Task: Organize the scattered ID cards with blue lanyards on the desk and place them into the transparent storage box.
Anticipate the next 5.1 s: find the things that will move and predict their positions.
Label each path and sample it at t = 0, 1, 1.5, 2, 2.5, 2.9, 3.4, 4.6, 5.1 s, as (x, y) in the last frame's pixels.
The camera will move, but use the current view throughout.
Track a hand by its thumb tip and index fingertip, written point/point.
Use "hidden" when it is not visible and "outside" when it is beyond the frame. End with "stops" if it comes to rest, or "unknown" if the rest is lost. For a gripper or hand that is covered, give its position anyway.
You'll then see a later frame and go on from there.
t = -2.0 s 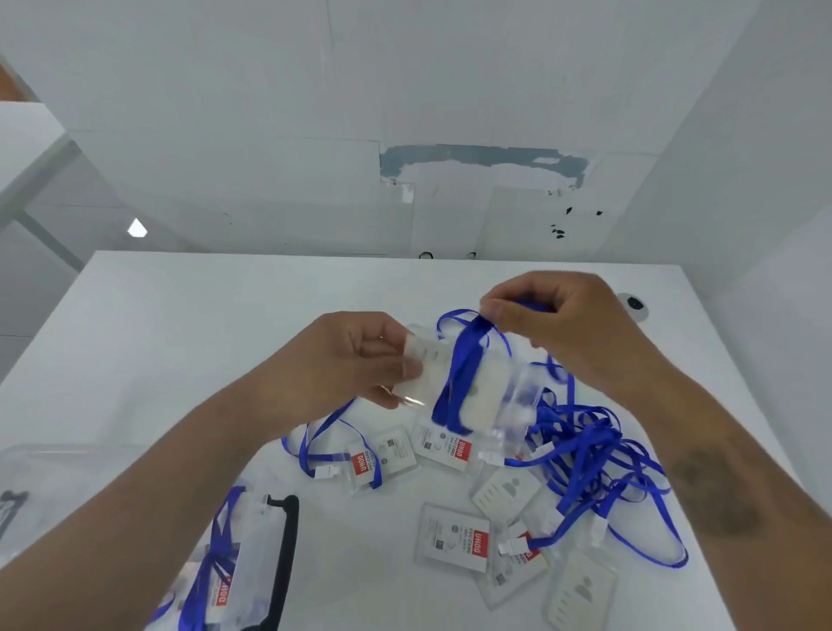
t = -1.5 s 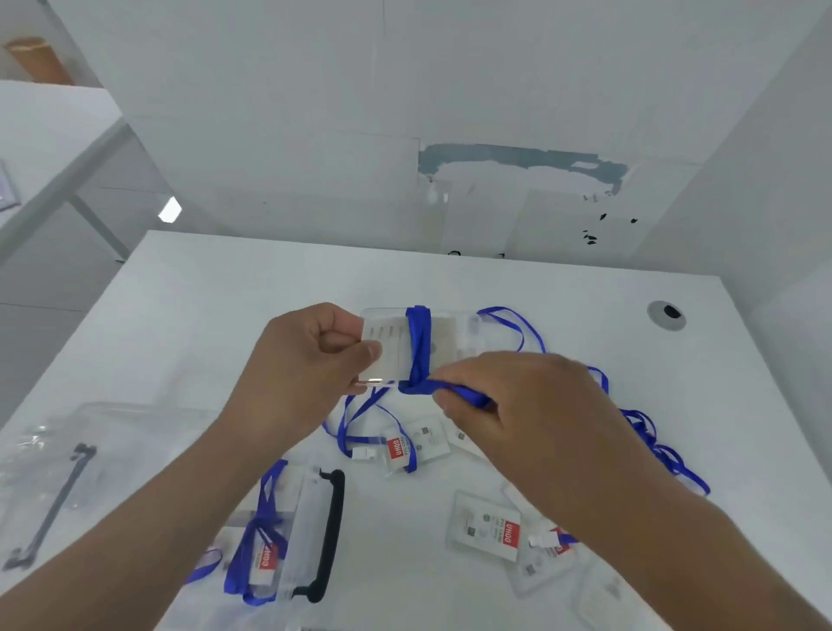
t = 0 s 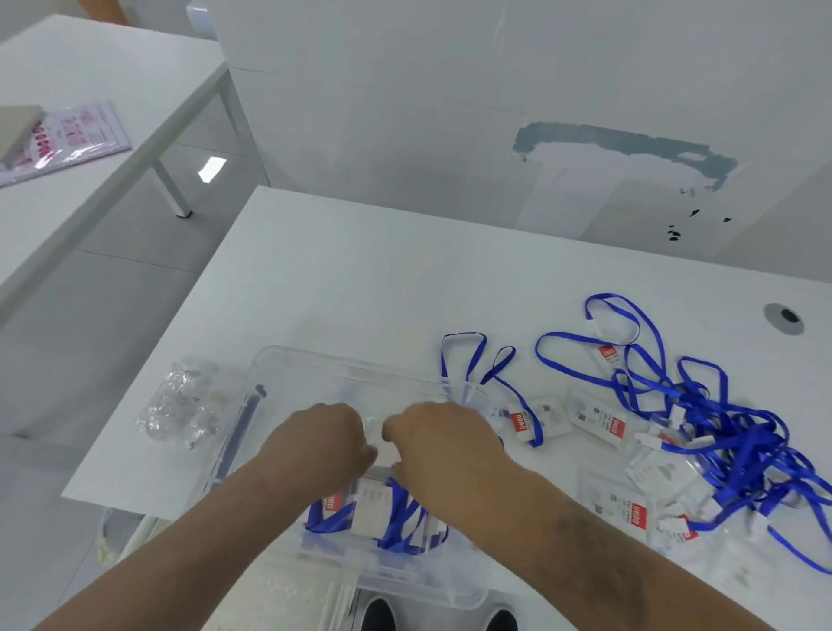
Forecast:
ID card with blue lanyard: (616, 507) (623, 511) (702, 398) (746, 274) (759, 342) (693, 367) (597, 332) (344, 445) (340, 443)
left hand: (367, 445)/(352, 461) (606, 502)/(613, 455) (688, 401)/(685, 392) (724, 282)/(731, 273) (753, 336)/(766, 329) (659, 357)/(672, 357) (586, 338)/(575, 344) (320, 438)/(303, 396) (380, 387)/(384, 360)
right hand: (406, 448)/(396, 440) (635, 526)/(624, 463) (781, 408)/(763, 404) (728, 360)/(711, 375) (782, 319)/(791, 318) (780, 378)/(744, 383) (667, 424)/(654, 444) (351, 426)/(341, 417) (404, 414)/(387, 392)

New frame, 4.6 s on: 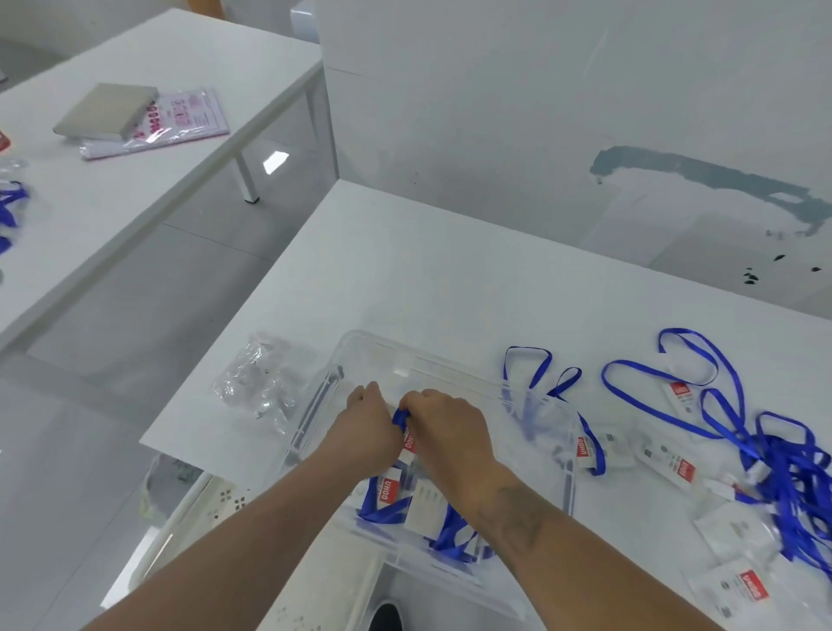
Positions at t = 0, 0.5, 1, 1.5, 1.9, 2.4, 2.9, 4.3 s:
ID card with blue lanyard: (403, 440) (396, 435) (388, 431) stops
ID card with blue lanyard: (674, 462) (674, 462) (674, 462) (682, 458) (733, 441) (800, 380) outside (719, 456)
left hand: (386, 428)/(371, 385) (471, 386)/(482, 360) (716, 445)/(706, 422) (676, 447)/(651, 418) (710, 421)/(694, 425) (762, 370)/(758, 373) outside/(823, 378) (655, 426)/(644, 429)
right hand: (417, 421)/(407, 411) (488, 417)/(473, 392) (712, 464)/(710, 433) (686, 474)/(692, 423) (754, 467)/(758, 410) (770, 448)/(737, 434) outside (763, 456)/(762, 465)

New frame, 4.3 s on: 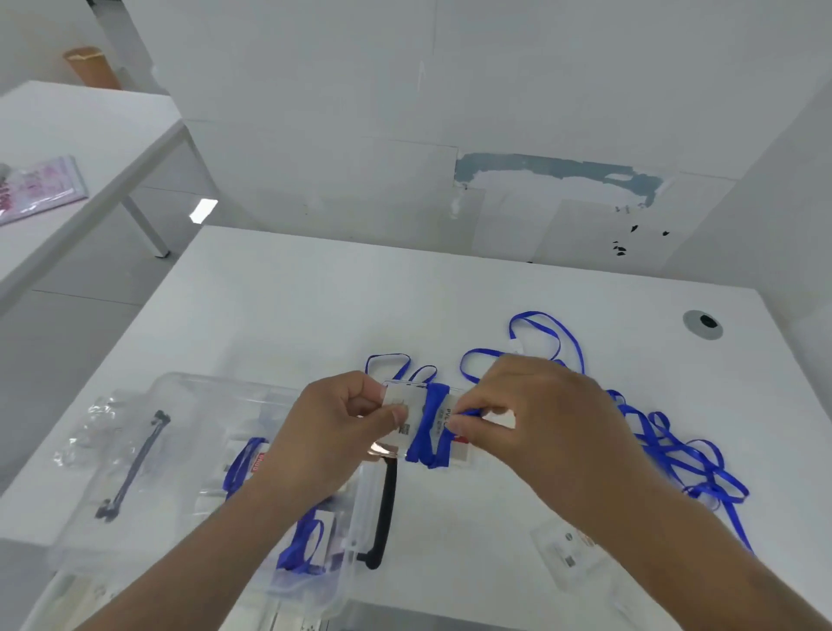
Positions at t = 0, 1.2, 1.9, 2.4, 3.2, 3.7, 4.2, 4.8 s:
ID card with blue lanyard: (429, 424) (231, 519) (226, 526) stops
ID card with blue lanyard: (452, 433) (452, 433) (452, 433) (446, 431) (527, 357) (548, 350) (544, 366) (531, 357)
left hand: (403, 408)/(396, 413) (201, 441)/(228, 435) (397, 407)/(409, 400) (434, 403)/(439, 396) (529, 374)/(534, 366) (534, 336)/(532, 334) (527, 369)/(519, 363) (508, 362)/(492, 360)
right hand: (449, 417)/(460, 424) (224, 496)/(243, 492) (437, 430)/(440, 419) (456, 437)/(454, 390) (538, 347)/(538, 334) (623, 326)/(562, 330) (563, 387)/(567, 404) (534, 426)/(512, 430)

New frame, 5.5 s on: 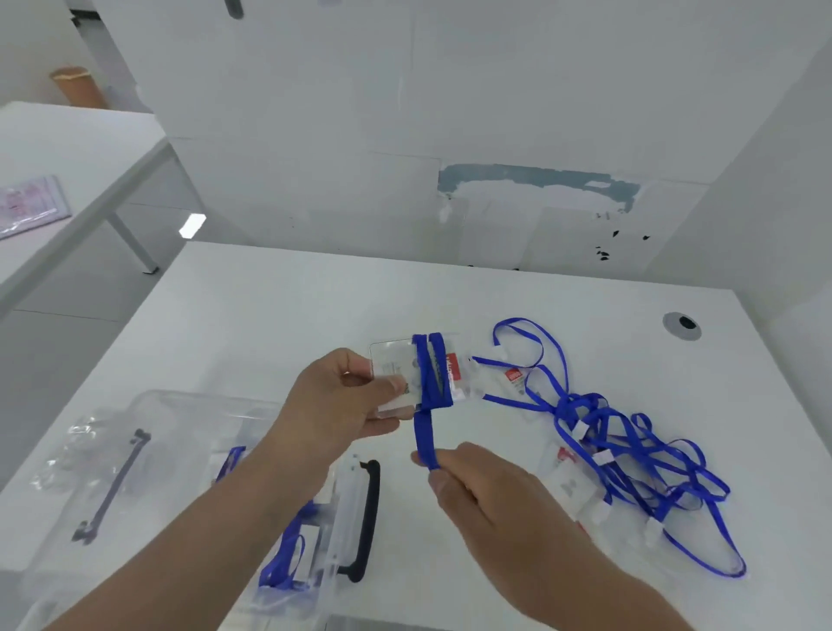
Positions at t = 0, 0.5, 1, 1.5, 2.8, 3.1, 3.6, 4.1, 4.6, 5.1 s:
ID card with blue lanyard: (421, 372) (281, 454) (275, 489) (273, 482) (292, 481) stops
ID card with blue lanyard: (558, 544) (558, 544) (558, 544) (558, 544) (564, 546) (565, 468) (586, 323) (548, 299) (550, 396) (487, 396)
left hand: (403, 384)/(383, 380) (249, 461)/(240, 451) (240, 472)/(241, 485) (256, 459)/(253, 471) (555, 557)/(536, 519) (541, 468)/(539, 456) (568, 331)/(571, 324) (525, 302)/(521, 294) (521, 379)/(530, 370) (460, 385)/(469, 384)
right hand: (432, 461)/(413, 468) (280, 433)/(285, 427) (295, 466)/(282, 464) (276, 455)/(271, 446) (570, 545)/(561, 494) (597, 447)/(595, 452) (605, 320)/(653, 326) (528, 353)/(545, 382) (560, 332)/(563, 332) (518, 378)/(508, 380)

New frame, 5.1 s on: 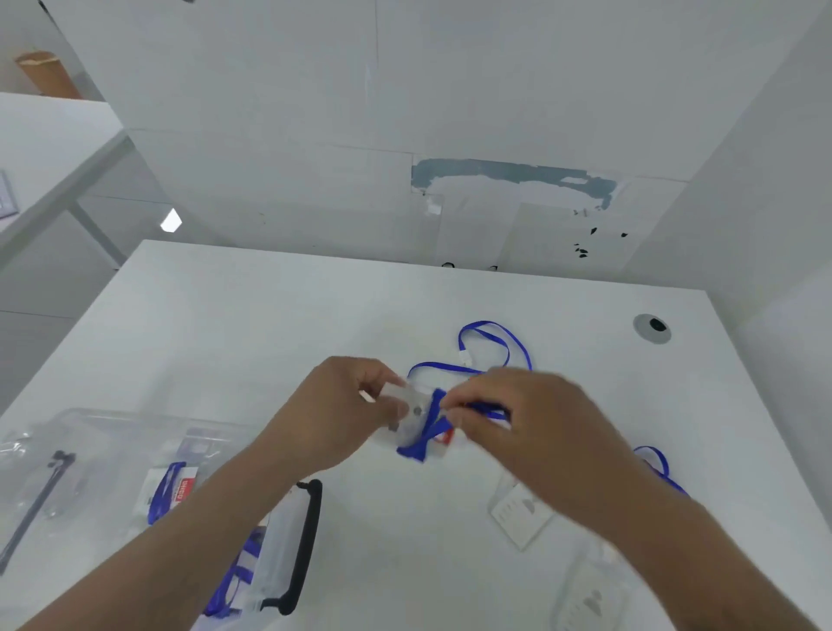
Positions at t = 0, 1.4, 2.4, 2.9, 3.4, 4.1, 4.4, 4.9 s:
ID card with blue lanyard: (421, 419) (199, 552) (224, 573) stops
ID card with blue lanyard: (523, 511) (523, 511) (523, 511) (523, 511) (531, 501) (521, 365) (505, 375) (489, 407)
left hand: (400, 403)/(409, 402) (146, 531)/(151, 532) (239, 440)/(237, 430) (483, 489)/(477, 467) (529, 519)/(509, 470) (513, 363)/(523, 359) (483, 362)/(490, 356) (469, 394)/(477, 391)
right hand: (450, 402)/(441, 403) (205, 518)/(203, 515) (253, 477)/(262, 438) (538, 496)/(539, 459) (535, 506)/(536, 436) (576, 384)/(544, 386) (484, 426)/(479, 433) (505, 389)/(515, 411)

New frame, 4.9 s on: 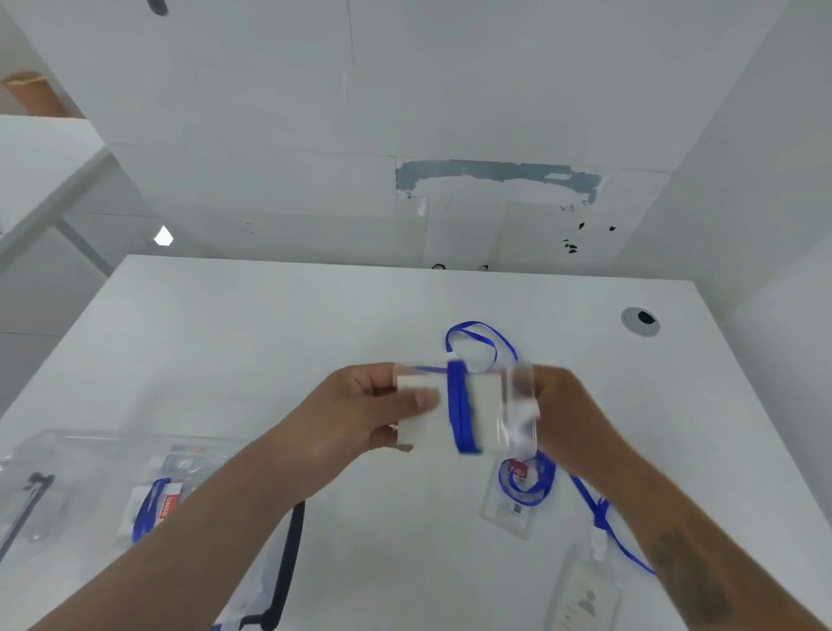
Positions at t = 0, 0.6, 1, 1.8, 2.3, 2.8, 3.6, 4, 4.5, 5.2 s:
ID card with blue lanyard: (463, 410) (374, 453) (241, 480) (145, 506) stops
ID card with blue lanyard: (471, 392) (471, 392) (471, 392) (471, 392) (471, 392) (471, 392) (471, 392) (462, 400) (428, 386) (406, 423)
left hand: (439, 398)/(448, 394) (335, 444)/(356, 435) (224, 457)/(229, 461) (102, 521)/(107, 513) (123, 523)/(89, 469) (140, 462)/(146, 441) (453, 410)/(450, 392) (458, 431)/(458, 409) (427, 395)/(436, 391) (392, 389)/(421, 388)
right hand: (480, 390)/(489, 413) (414, 402)/(400, 414) (219, 492)/(246, 489) (148, 480)/(151, 472) (166, 508)/(165, 490) (146, 482)/(152, 458) (468, 395)/(488, 365) (463, 404)/(481, 391) (488, 356)/(485, 394) (402, 435)/(406, 381)

